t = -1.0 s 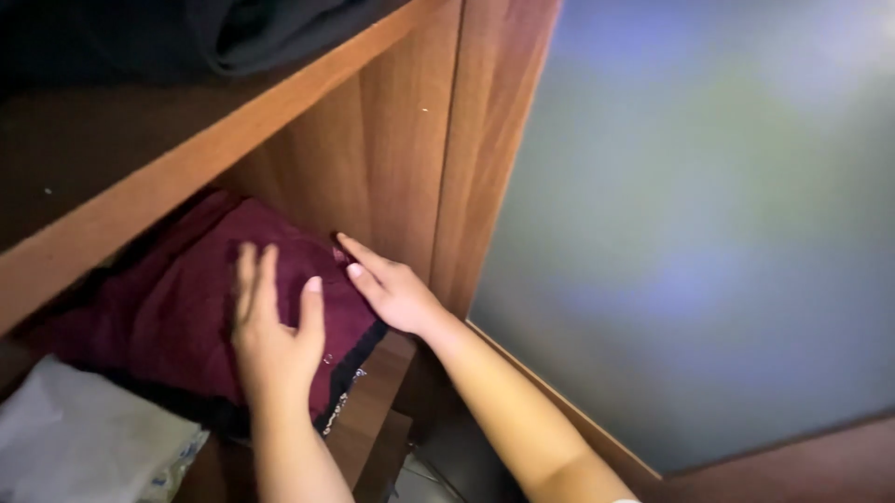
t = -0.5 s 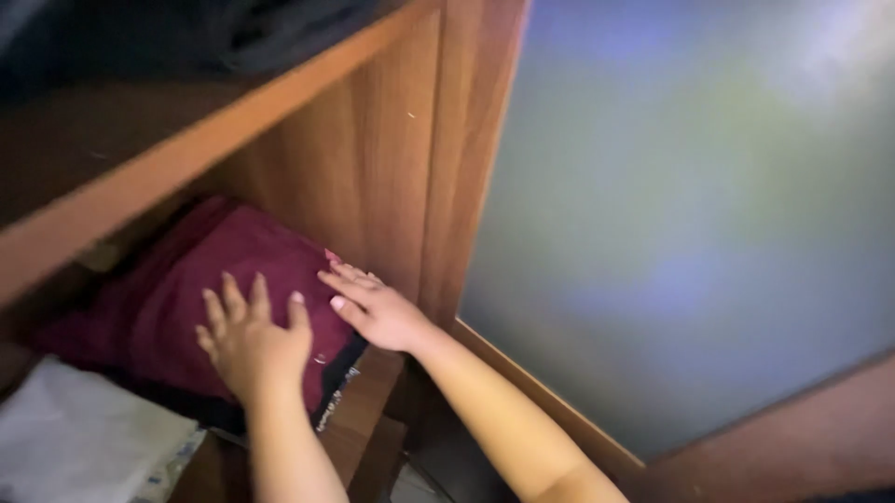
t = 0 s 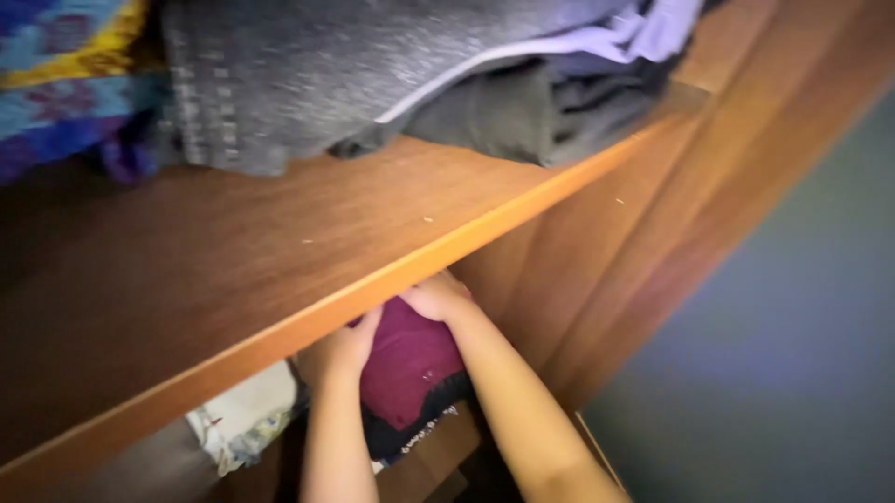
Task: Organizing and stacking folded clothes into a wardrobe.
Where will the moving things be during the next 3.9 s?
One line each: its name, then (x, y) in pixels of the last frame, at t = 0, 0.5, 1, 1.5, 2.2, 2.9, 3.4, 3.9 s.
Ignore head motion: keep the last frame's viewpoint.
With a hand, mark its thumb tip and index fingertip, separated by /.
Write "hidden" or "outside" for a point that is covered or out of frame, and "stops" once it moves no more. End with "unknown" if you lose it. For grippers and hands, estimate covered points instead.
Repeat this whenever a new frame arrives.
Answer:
left hand: (378, 293)/(329, 278) (380, 294)/(339, 266) (387, 304)/(375, 279) (386, 387)/(385, 348) outside unknown
right hand: (388, 283)/(387, 268) (427, 264)/(431, 232) (487, 272)/(477, 256) (487, 331)/(469, 314) (411, 430)/(390, 407) outside outside outside

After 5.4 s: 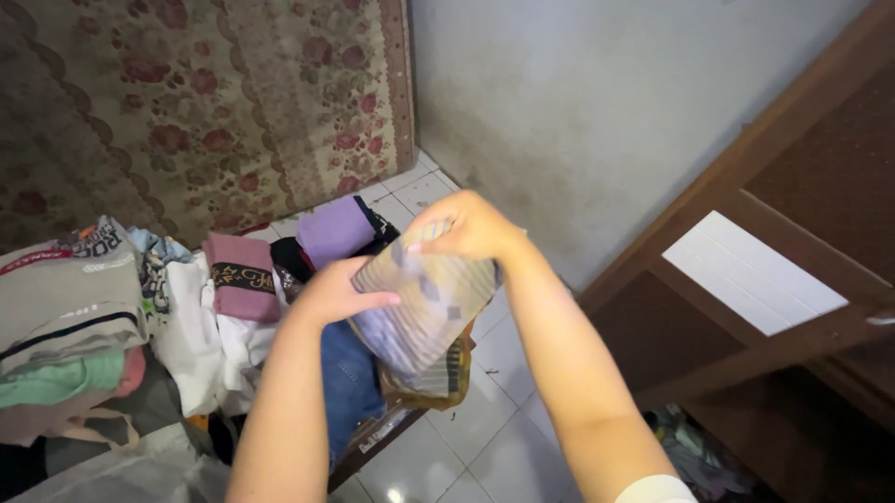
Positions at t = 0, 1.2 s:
left hand: (397, 303)/(395, 268) (395, 232)/(389, 207)
right hand: (418, 256)/(414, 239) (432, 218)/(427, 192)

